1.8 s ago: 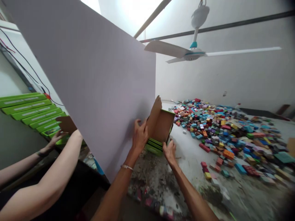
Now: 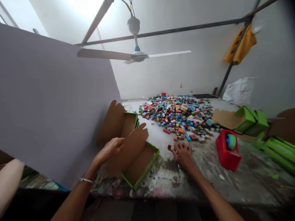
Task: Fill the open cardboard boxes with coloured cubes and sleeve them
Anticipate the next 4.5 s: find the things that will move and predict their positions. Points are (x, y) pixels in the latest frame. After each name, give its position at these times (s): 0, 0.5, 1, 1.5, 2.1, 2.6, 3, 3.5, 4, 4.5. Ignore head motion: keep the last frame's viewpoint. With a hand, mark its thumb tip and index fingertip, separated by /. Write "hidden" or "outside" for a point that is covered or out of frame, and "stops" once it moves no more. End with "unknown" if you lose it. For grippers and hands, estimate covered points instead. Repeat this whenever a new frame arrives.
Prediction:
open green cardboard box: (135, 160) (130, 156) (130, 156) (130, 156) (132, 154) (143, 162) (144, 163) (141, 163) (144, 161) (146, 162)
strip of red and yellow cubes: hidden hidden hidden hidden (172, 158) (173, 157) (173, 167) stops
left hand: (126, 146)/(128, 147) (172, 153)/(171, 146) (170, 121)/(170, 121) (172, 134)/(176, 138) (151, 163)/(150, 155) (152, 178)/(158, 174) (150, 181)/(155, 177) (146, 182)/(151, 180) (150, 180)/(155, 177) (150, 180)/(155, 177)
right hand: (175, 151)/(173, 145) (182, 112)/(185, 109) (178, 108)/(179, 108) (175, 131)/(173, 126) (179, 168)/(174, 154) (181, 158)/(180, 146) (178, 170)/(175, 157) (168, 176)/(166, 161) (176, 148)/(184, 144) (179, 154)/(178, 144)

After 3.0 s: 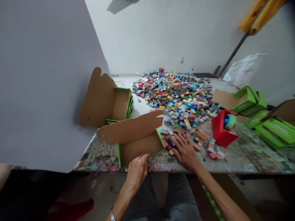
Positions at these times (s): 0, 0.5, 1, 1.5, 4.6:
open green cardboard box: (138, 142) (135, 142) (138, 140) (140, 142) (149, 141)
block of green and brown cubes: hidden hidden hidden (176, 128) (124, 150)
left hand: (145, 160)/(150, 156) (141, 162)/(146, 159) (145, 159)/(150, 156) (145, 160)/(150, 156) (119, 157)/(123, 161)
right hand: (173, 149)/(171, 137) (164, 155)/(161, 141) (172, 128)/(181, 125) (175, 134)/(174, 124) (130, 156)/(131, 153)

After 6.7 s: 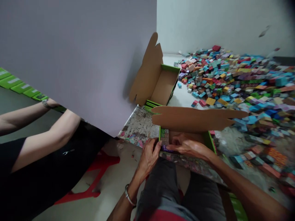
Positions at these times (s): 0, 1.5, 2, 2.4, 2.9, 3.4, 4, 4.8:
open green cardboard box: (187, 134) hidden (186, 137) (187, 136) (184, 135) (191, 139) (187, 135) (186, 134)
block of blue patterned cubes: (238, 161) (238, 161) (238, 161) (238, 161) (238, 159) (235, 156) (173, 134) (172, 133)
right hand: (167, 145)/(173, 150) outside (219, 166)/(209, 156) unknown

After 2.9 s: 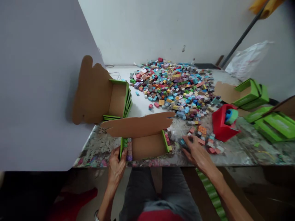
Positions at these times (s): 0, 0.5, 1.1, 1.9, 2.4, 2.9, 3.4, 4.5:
strip of red and yellow cubes: (168, 142) (168, 142) (168, 142) (171, 143) (179, 147) (155, 147) (140, 148) (136, 150)
block of blue patterned cubes: (183, 143) (180, 142) (135, 142) stops
left hand: (126, 149)/(125, 146) (119, 158)/(120, 149) (127, 157)/(129, 149) (146, 159)/(148, 151) (147, 163)/(150, 154) (132, 165)/(136, 157) (131, 157)/(132, 153) (131, 157)/(135, 153)
right hand: (186, 147)/(184, 137) (182, 148)/(177, 138) (139, 146)/(138, 139) (172, 149)/(166, 133) (179, 152)/(176, 141) (152, 149)/(153, 144) (146, 151)/(143, 143) (138, 153)/(136, 143)

